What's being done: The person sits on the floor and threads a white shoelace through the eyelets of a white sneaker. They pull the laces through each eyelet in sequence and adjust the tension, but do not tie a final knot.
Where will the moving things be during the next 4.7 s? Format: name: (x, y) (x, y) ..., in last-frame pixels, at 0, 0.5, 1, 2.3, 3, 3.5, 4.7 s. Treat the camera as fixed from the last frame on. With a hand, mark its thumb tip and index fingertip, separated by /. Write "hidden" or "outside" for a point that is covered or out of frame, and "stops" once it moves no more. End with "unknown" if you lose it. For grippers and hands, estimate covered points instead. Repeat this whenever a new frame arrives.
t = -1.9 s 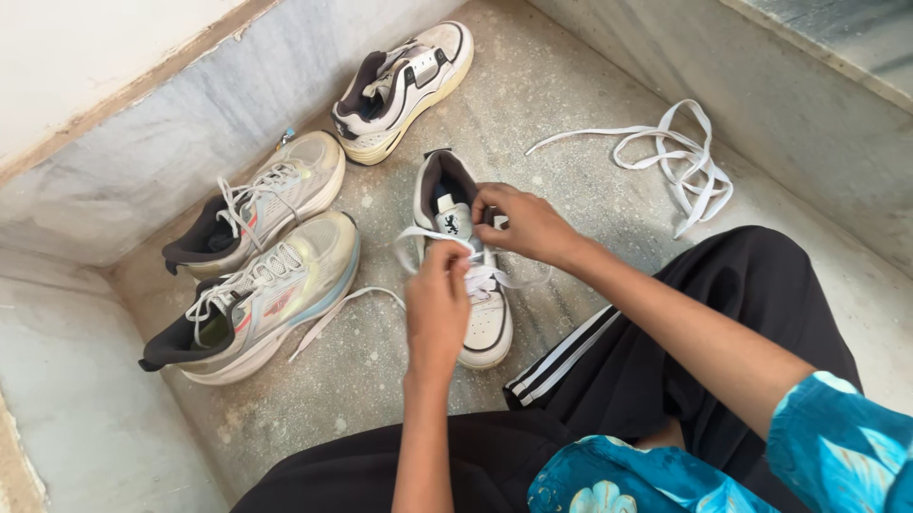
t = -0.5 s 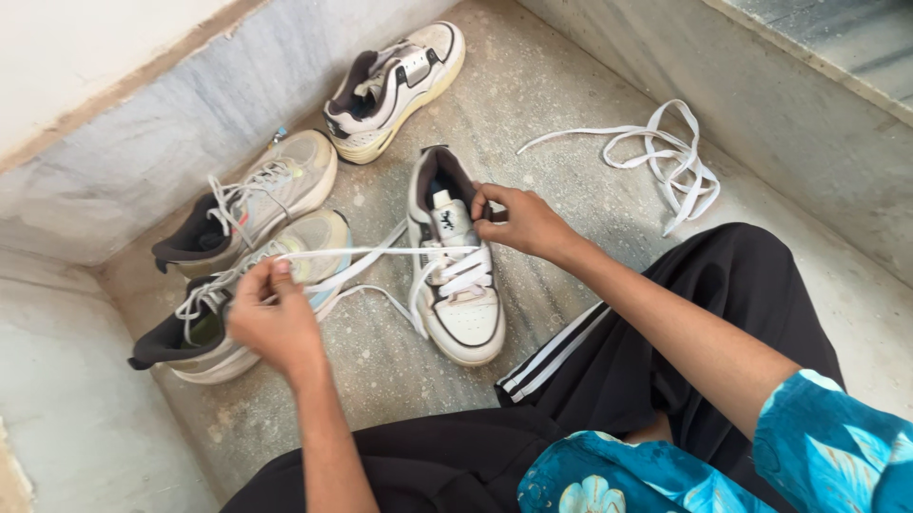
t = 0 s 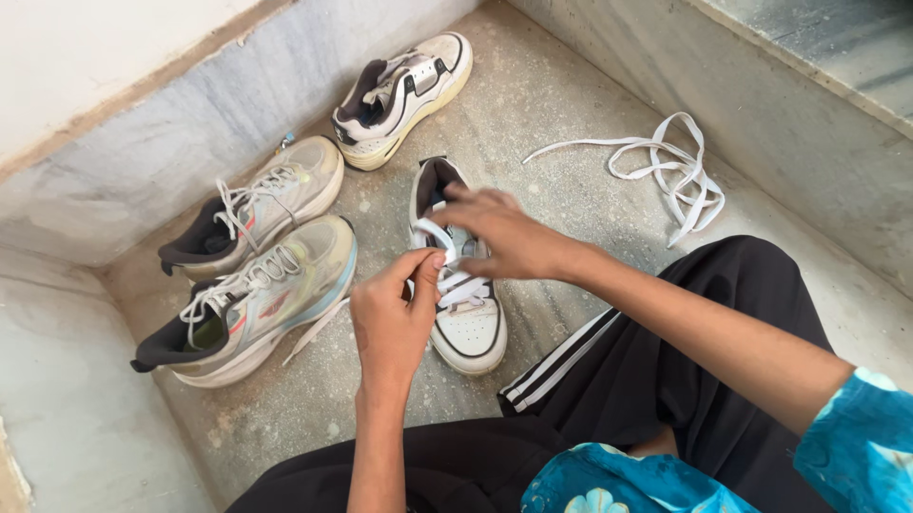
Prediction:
left hand: (438, 258)/(436, 253) (436, 267)/(441, 263) (367, 269)/(365, 265) (423, 283)/(420, 278) (430, 273)/(421, 266) (423, 270)/(420, 264) (382, 257)/(381, 255)
right hand: (462, 275)/(431, 223) (480, 206)/(452, 205) (544, 249)/(528, 160) (436, 284)/(439, 264) (445, 269)/(448, 252) stops

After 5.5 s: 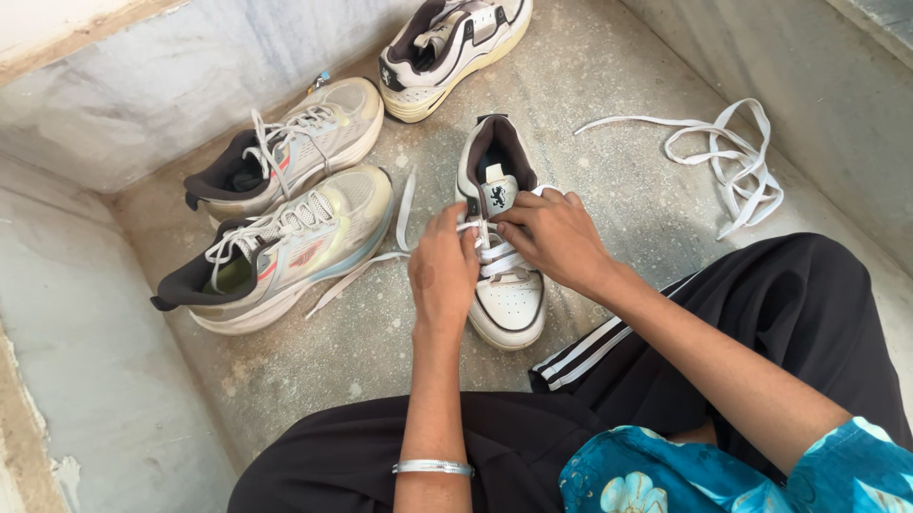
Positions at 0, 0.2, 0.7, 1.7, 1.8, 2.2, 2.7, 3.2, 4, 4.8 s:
white shoelace: (494, 248) (493, 247) (495, 242) (493, 242) (492, 241) (489, 242) (491, 240) (492, 243) (496, 241) (514, 245)
left hand: (478, 226)/(460, 205) (453, 221)/(449, 227) (424, 210)/(419, 224) (470, 229)/(464, 214) (468, 225)/(459, 222) (448, 214)/(449, 221) (432, 227)/(418, 224) (433, 227)/(440, 258) (409, 203)/(422, 245) (507, 241)/(508, 222)
right hand: (504, 230)/(502, 224) (501, 222)/(505, 223) (578, 162)/(564, 147) (547, 191)/(519, 165) (546, 194)/(520, 167) (543, 191)/(517, 166) (548, 195)/(520, 172) (527, 217)/(522, 165) (525, 207)/(522, 215) (824, 16)/(782, 13)

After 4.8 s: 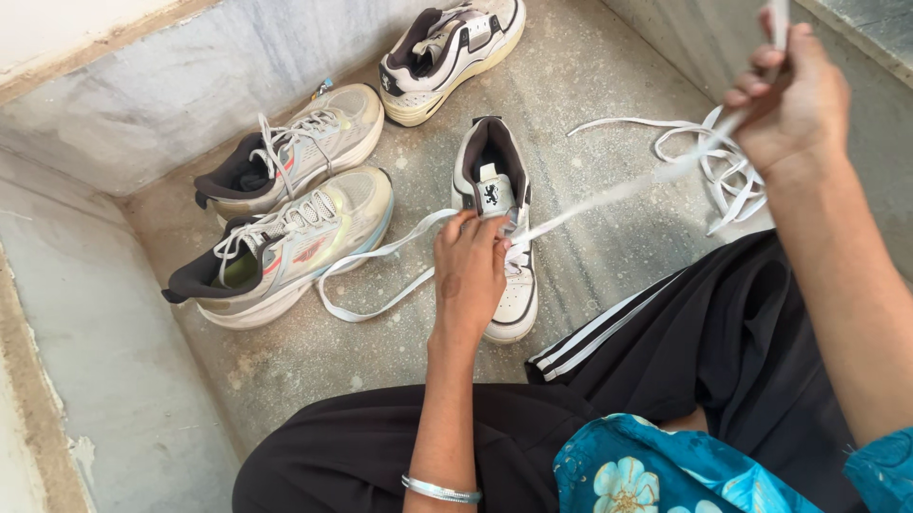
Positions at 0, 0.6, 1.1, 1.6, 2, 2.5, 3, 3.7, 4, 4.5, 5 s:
white shoelace: (514, 245) (524, 244) (526, 241) (526, 238) (521, 240) (493, 239) (490, 240) (500, 244) stops
left hand: (506, 240)/(506, 222) (514, 238)/(513, 214) (518, 229)/(514, 210) (510, 231)/(517, 204) (503, 223)/(505, 212) (390, 205)/(361, 187) (449, 191)/(448, 194) (542, 283)/(441, 207) (534, 293)/(445, 213) (536, 293)/(449, 214) (535, 280)/(474, 196)
right hand: (804, 23)/(763, 21) (573, 200)/(570, 200) (543, 216)/(549, 216) (529, 214)/(538, 211) (540, 206)/(531, 174) (536, 219)/(520, 210) (506, 231)/(507, 212) (519, 160)/(525, 165) (541, 126)/(534, 139) (563, 83)/(557, 96) (557, 97)/(556, 98)

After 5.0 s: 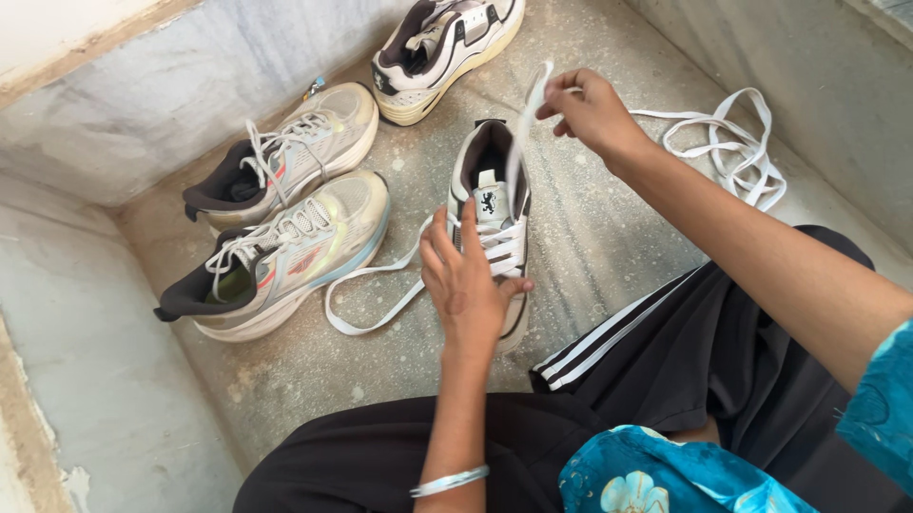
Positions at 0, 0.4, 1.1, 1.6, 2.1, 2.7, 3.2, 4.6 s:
white shoelace: (499, 245) (491, 252) (495, 252) (504, 244) (480, 236) (490, 238) (498, 239) (502, 234)
left hand: (533, 287)/(466, 202) (460, 244)/(462, 233) (479, 245)/(477, 235) (516, 240)/(500, 237) (524, 251)/(509, 238) (507, 250)/(495, 233) (521, 253)/(499, 227) (525, 247)/(504, 237)
right hand: (552, 94)/(551, 94) (513, 207)/(508, 196) (516, 246)/(523, 235) (527, 193)/(511, 196) (526, 225)/(529, 227) (515, 225)/(524, 223) (521, 230)/(520, 225) (528, 219)/(512, 211)

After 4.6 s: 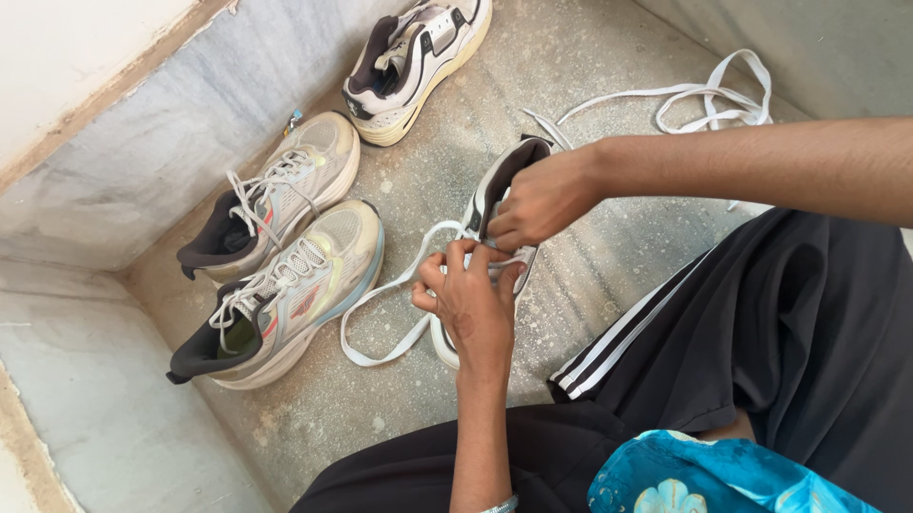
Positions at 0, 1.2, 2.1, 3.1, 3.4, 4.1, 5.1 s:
white sneaker with black trim: (494, 242) (542, 259) (547, 283) (535, 303) (537, 300) (516, 289) (525, 284)
white shoelace: (499, 256) (540, 275) (547, 294) (537, 322) (537, 317) (520, 309) (524, 309)
left hand: (525, 269)/(502, 261) (514, 262)/(488, 273) (516, 267)/(502, 266) (506, 279)/(498, 282) (494, 273)/(493, 275) (485, 272)/(473, 271) (500, 269)/(482, 261)
right hand: (525, 236)/(507, 230) (498, 22)/(478, 14) (533, 262)/(541, 234) (544, 266)/(506, 249) (526, 267)/(513, 256) (502, 257)/(501, 241) (506, 266)/(507, 260)

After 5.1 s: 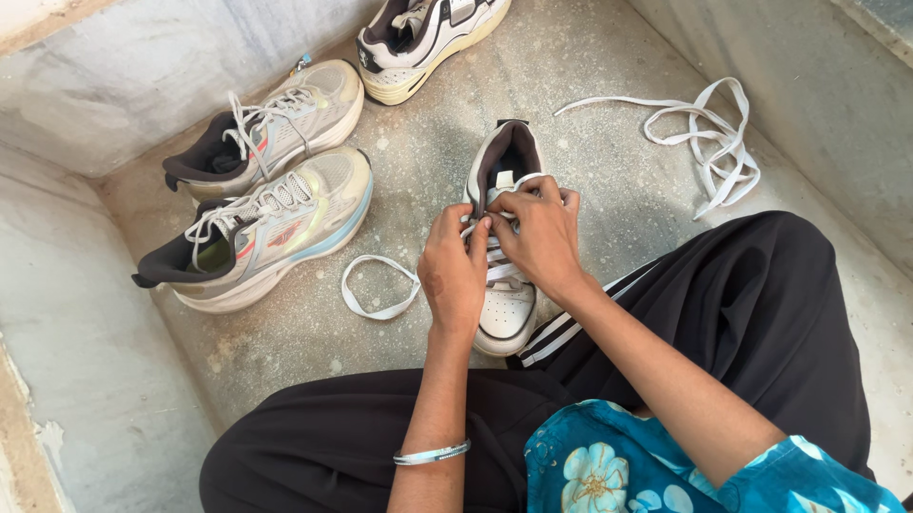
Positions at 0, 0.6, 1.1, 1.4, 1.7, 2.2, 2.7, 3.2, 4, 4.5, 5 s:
white sneaker with black trim: (504, 239) (500, 242) (505, 243) (512, 239) (511, 235) (500, 237) (493, 237) (499, 232) (484, 241) (492, 245) (492, 245)
white shoelace: (499, 256) (495, 259) (510, 249) (510, 249) (511, 242) (498, 242) (484, 242) (492, 238) (439, 250) (485, 241) (501, 238)
left hand: (483, 218)/(468, 210) (466, 209)/(458, 211) (359, 211)/(365, 214) (431, 200)/(432, 201) (468, 205)/(470, 209) (394, 207)/(411, 212) (255, 247)/(277, 249) (304, 200)/(305, 216) (404, 228)/(384, 212) (401, 231)/(382, 219) (398, 233)/(384, 226)
right hand: (489, 219)/(491, 215) (486, 228)/(487, 212) (529, 237)/(553, 179) (561, 220)/(585, 181) (526, 252)/(581, 180) (512, 251)/(597, 172) (508, 245)/(590, 174) (514, 241)/(579, 179) (464, 269)/(453, 250) (546, 140)/(524, 166) (729, 51)/(708, 40)

